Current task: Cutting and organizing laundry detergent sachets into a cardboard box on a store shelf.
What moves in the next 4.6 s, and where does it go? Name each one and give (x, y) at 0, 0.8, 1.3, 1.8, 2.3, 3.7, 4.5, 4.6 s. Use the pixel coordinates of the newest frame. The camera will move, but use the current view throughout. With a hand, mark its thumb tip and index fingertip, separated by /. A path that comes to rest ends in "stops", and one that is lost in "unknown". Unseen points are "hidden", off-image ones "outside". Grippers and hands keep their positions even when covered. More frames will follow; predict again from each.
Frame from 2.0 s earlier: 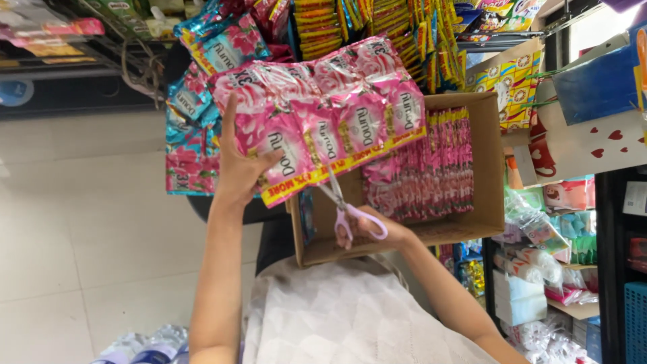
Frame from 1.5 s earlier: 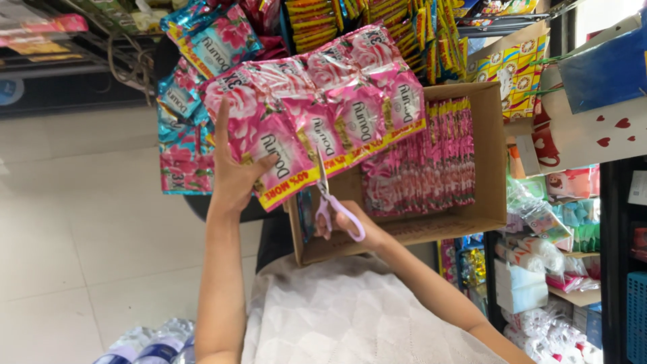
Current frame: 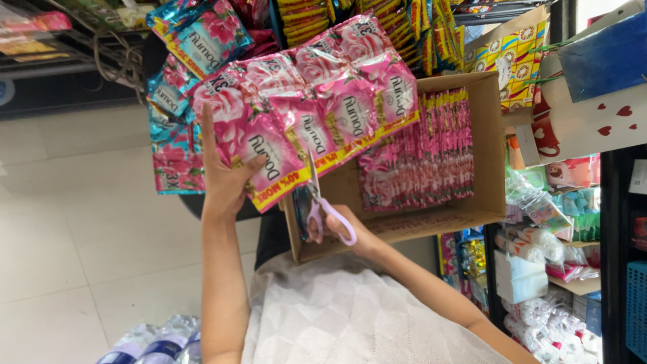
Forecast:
lilac-handled scissors: (317, 198) (317, 191) (316, 194) (314, 195) (314, 192) (316, 190) (314, 181) (313, 180)
right hand: (337, 218)/(315, 226) (338, 214)/(314, 217) (329, 220)/(317, 222) (321, 220)/(317, 226) (338, 206)/(309, 215) (327, 213)/(319, 219) (333, 202)/(307, 204) (337, 200)/(309, 205)

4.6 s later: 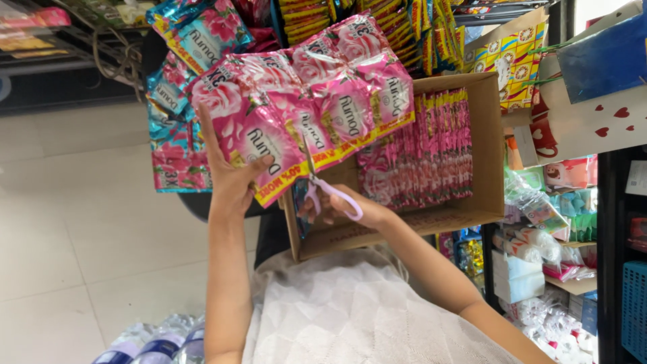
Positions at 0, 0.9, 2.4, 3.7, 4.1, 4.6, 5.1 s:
right hand: (338, 198)/(309, 203) (333, 199)/(317, 208) (330, 198)/(310, 205) (326, 203)/(318, 208) (321, 204)/(321, 207) stops

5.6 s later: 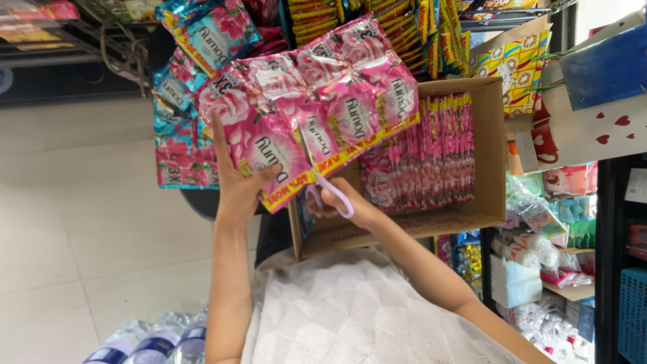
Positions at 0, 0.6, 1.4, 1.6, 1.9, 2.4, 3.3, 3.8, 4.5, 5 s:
lilac-handled scissors: (316, 173) (316, 175) (315, 177) (314, 177) (313, 176) (311, 170) (311, 172) (311, 172) (310, 173) (354, 164)
left hand: (284, 172)/(216, 108) (284, 175)/(216, 111) (283, 175)/(215, 111) (283, 175)/(216, 111) (282, 175)/(215, 111) (283, 175)/(214, 112) (283, 176)/(213, 114) (282, 176)/(213, 115) (280, 175)/(213, 115) (274, 173)/(204, 111)
right hand: (331, 193)/(313, 201) (325, 196)/(319, 204) (316, 199)/(319, 206) (314, 198)/(316, 204) (314, 196)/(316, 203) (321, 188)/(309, 196) (311, 192)/(316, 201) (309, 194)/(318, 202) (310, 192)/(317, 202) (376, 183)/(374, 190)

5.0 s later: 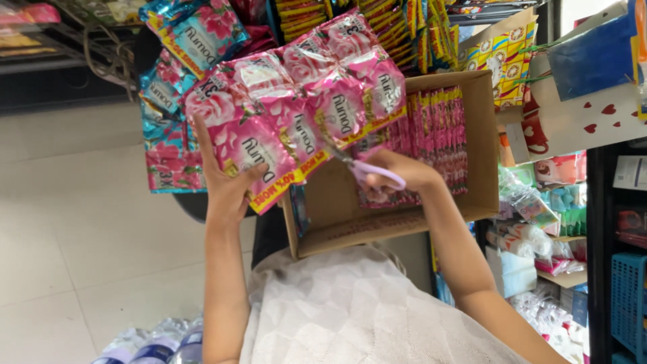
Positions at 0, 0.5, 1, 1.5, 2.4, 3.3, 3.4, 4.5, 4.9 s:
lilac-handled scissors: (351, 163) (308, 157) (308, 162) (305, 161) (302, 162) (297, 159) (297, 159) (295, 149) (293, 150)
left hand: (270, 173)/(199, 111) (283, 175)/(205, 114) (289, 181)/(212, 122) (286, 179)/(214, 122) (285, 180)/(213, 128) (281, 181)/(211, 130) (280, 181)/(210, 130) (286, 185)/(214, 133) (285, 187)/(214, 134)
right hand: (373, 181)/(371, 189) (335, 170)/(321, 185) (316, 185)/(307, 175) (313, 183)/(302, 182) (307, 178)/(299, 178) (298, 179)/(298, 192) (298, 179)/(298, 192) (304, 165)/(297, 178) (303, 166)/(301, 167)

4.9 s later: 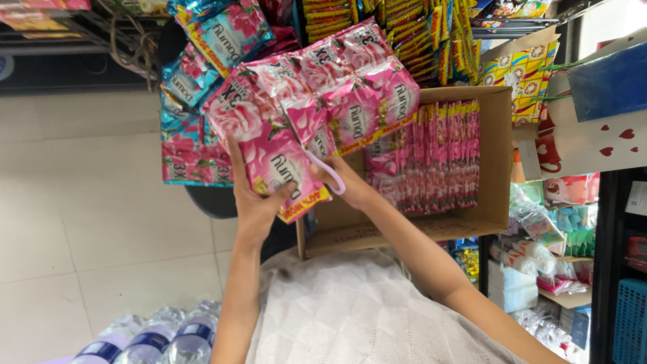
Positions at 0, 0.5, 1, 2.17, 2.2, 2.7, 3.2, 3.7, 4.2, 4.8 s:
lilac-handled scissors: (305, 151) (305, 151) (304, 151) (304, 149) (305, 149) (303, 147) (302, 146) (302, 146) (301, 145) (300, 135)
left hand: (297, 189)/(230, 132) (297, 188)/(231, 133) (295, 188)/(229, 134) (298, 189)/(231, 134) (300, 190)/(232, 135) (300, 190)/(232, 138) (298, 191)/(232, 138) (298, 192)/(232, 139) (298, 191)/(233, 139) (305, 194)/(240, 141)
right hand: (314, 168)/(311, 169) (312, 170)/(313, 177) (307, 172)/(313, 182) (307, 169)/(310, 175) (308, 167)/(308, 172) (306, 164)/(301, 170) (304, 167)/(304, 174) (303, 170)/(306, 177) (304, 165)/(309, 166) (303, 154)/(299, 159)

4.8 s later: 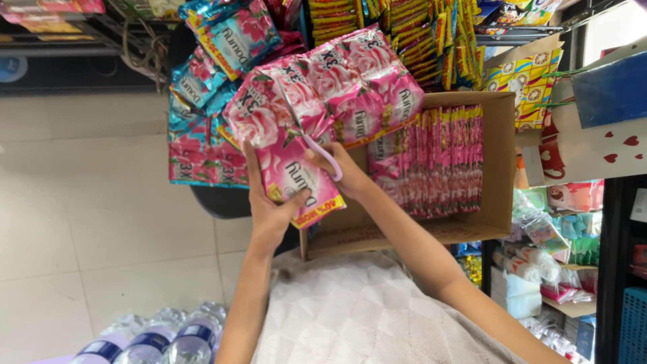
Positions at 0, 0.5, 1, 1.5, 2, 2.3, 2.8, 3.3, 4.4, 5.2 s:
lilac-handled scissors: (305, 136) (306, 140) (312, 152) (313, 157) (307, 165) (307, 166) (306, 164) (306, 163) (308, 156) (308, 157)
left hand: (310, 194)/(248, 141) (309, 197)/(249, 143) (260, 159)/(241, 141) (259, 132)/(259, 127) (262, 161)/(261, 148) (262, 163)/(265, 155) (261, 162)/(264, 156) (263, 161)/(265, 154) (273, 166)/(277, 160) (272, 166)/(276, 160)
right hand: (308, 155)/(304, 160) (309, 159)/(307, 161) (310, 173)/(313, 175) (318, 179)/(317, 184) (316, 187)/(313, 172) (314, 189)/(312, 171) (309, 189)/(314, 190) (308, 189)/(310, 190) (313, 181)/(309, 177) (308, 181)/(309, 181)

